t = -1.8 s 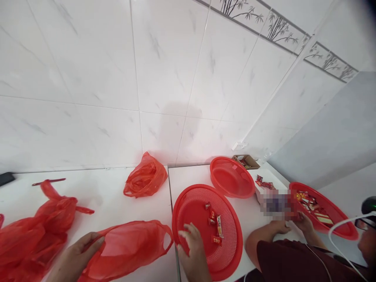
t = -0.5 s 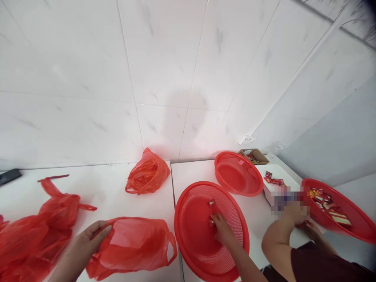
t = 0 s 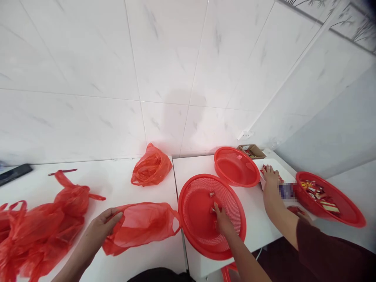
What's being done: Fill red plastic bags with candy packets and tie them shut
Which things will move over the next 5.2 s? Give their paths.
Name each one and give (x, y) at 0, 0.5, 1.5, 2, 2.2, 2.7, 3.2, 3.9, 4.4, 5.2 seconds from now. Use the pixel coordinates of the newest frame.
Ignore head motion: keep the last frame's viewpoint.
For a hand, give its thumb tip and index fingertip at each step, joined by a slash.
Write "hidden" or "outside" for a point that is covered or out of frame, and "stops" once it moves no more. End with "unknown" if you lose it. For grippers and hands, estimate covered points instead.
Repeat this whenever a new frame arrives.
red plastic bag: (141, 226) (142, 233) (154, 236) (154, 237) (154, 234) (154, 231) (148, 233) (152, 232) (150, 231) (147, 231)
handful of red candy packets: (216, 221) (211, 214) (146, 241) (149, 239) (150, 236) (152, 236) (149, 237) (150, 234) (149, 230) (142, 232)
small red wrapped candies: (211, 194) (211, 194) (211, 194) (203, 201) (199, 205) (189, 214) hidden hidden hidden hidden
left hand: (126, 212)/(121, 221) (126, 214)/(123, 223) (142, 216)/(143, 218) (139, 217)/(139, 214) (139, 216)/(138, 213) (143, 213)/(141, 208) (136, 217)/(134, 212) (139, 217)/(136, 212) (139, 222)/(137, 213) (130, 212)/(131, 202)
right hand: (221, 228)/(216, 204) (213, 218)/(208, 210) (189, 205)/(190, 200) unknown

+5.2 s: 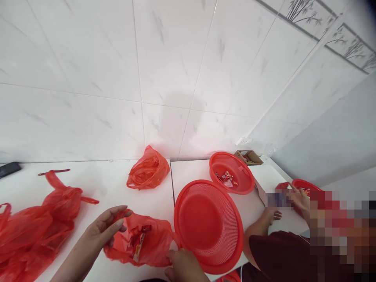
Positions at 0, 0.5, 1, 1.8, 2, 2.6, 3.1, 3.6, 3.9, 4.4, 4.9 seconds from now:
red plastic bag: (142, 240) (142, 240) (137, 229) (139, 224) (134, 225) (136, 223) (126, 230) (128, 278) (148, 261) (146, 256) (143, 264)
handful of red candy packets: (137, 242) (139, 243) (141, 230) (143, 223) (139, 224) (134, 226) (134, 226) hidden hidden hidden hidden
left hand: (126, 219)/(126, 208) (131, 217)/(131, 207) (117, 210)/(117, 199) (117, 222)/(118, 211) (112, 225)/(114, 212) (106, 226)/(112, 206) (72, 223)/(80, 214) (134, 249)/(140, 240) (148, 254)/(152, 256) (146, 257)/(149, 239) (144, 250)/(145, 252)
right hand: (171, 273)/(166, 265) (175, 264)/(169, 244) (174, 248)/(170, 227) (170, 219)/(165, 211) (162, 214)/(157, 209) (170, 213)/(182, 198) (163, 220)/(165, 222) (130, 256)/(129, 263) (152, 225)/(148, 246) (148, 226)/(140, 232) (148, 222)/(144, 237)

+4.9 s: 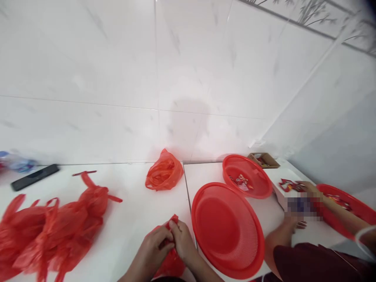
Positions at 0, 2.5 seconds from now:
red plastic bag: (169, 257) (30, 242)
left hand: (169, 245)/(170, 247) (69, 230)/(45, 228)

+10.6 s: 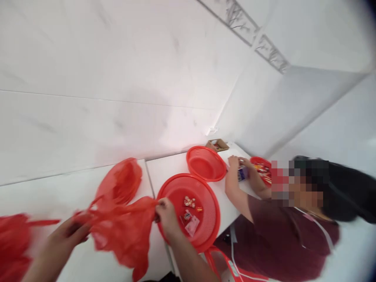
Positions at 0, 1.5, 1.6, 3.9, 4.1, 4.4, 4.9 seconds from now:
red plastic bag: (123, 231) (118, 255) (113, 251) (113, 241) (117, 240) stops
handful of mixed candy packets with pink sachet: (190, 215) (190, 215) (190, 215) (190, 215) (188, 216) (188, 211) (189, 204)
left hand: (95, 222)/(94, 217) (95, 247)/(96, 250) (83, 242)/(84, 243) (83, 247)/(79, 243) (91, 243)/(87, 241) stops
right hand: (156, 206)/(158, 206) (125, 246)/(120, 249) (132, 235)/(130, 236) (157, 214)/(156, 207) (185, 220)/(183, 201) (186, 222)/(181, 217) (187, 204)/(192, 197)

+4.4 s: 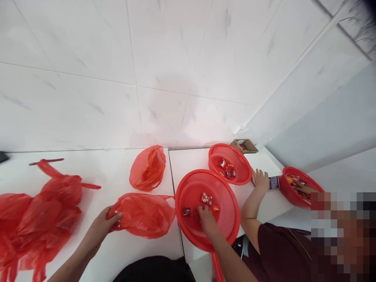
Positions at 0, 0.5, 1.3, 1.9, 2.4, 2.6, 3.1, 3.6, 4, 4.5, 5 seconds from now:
red plastic bag: (143, 215) (144, 215) (142, 216) (143, 218) (143, 219) (140, 220) (135, 225) (130, 221) (128, 211) (133, 238) (144, 245)
handful of mixed candy packets with pink sachet: (205, 207) (207, 200) (151, 206) (141, 214) (139, 217) (134, 218) (129, 223) (107, 227) (107, 220) hidden hidden
dark red square candy packet: (187, 211) (187, 211) (187, 211) (187, 211) (186, 212) (186, 200) hidden hidden hidden hidden hidden
left hand: (126, 212)/(122, 209) (126, 212)/(122, 211) (129, 213)/(127, 209) (131, 211)/(130, 204) (126, 214)/(126, 207) (122, 216)/(122, 208) (113, 220)/(112, 211) (96, 214)/(97, 195) (86, 216)/(91, 197) (123, 241)/(135, 233) (148, 240)/(146, 240)
right hand: (203, 217)/(198, 211) (206, 200)/(211, 194) (160, 212)/(153, 197) (211, 206)/(208, 204) (189, 214)/(185, 212) (185, 205)/(183, 203) (159, 208)/(158, 196) unknown

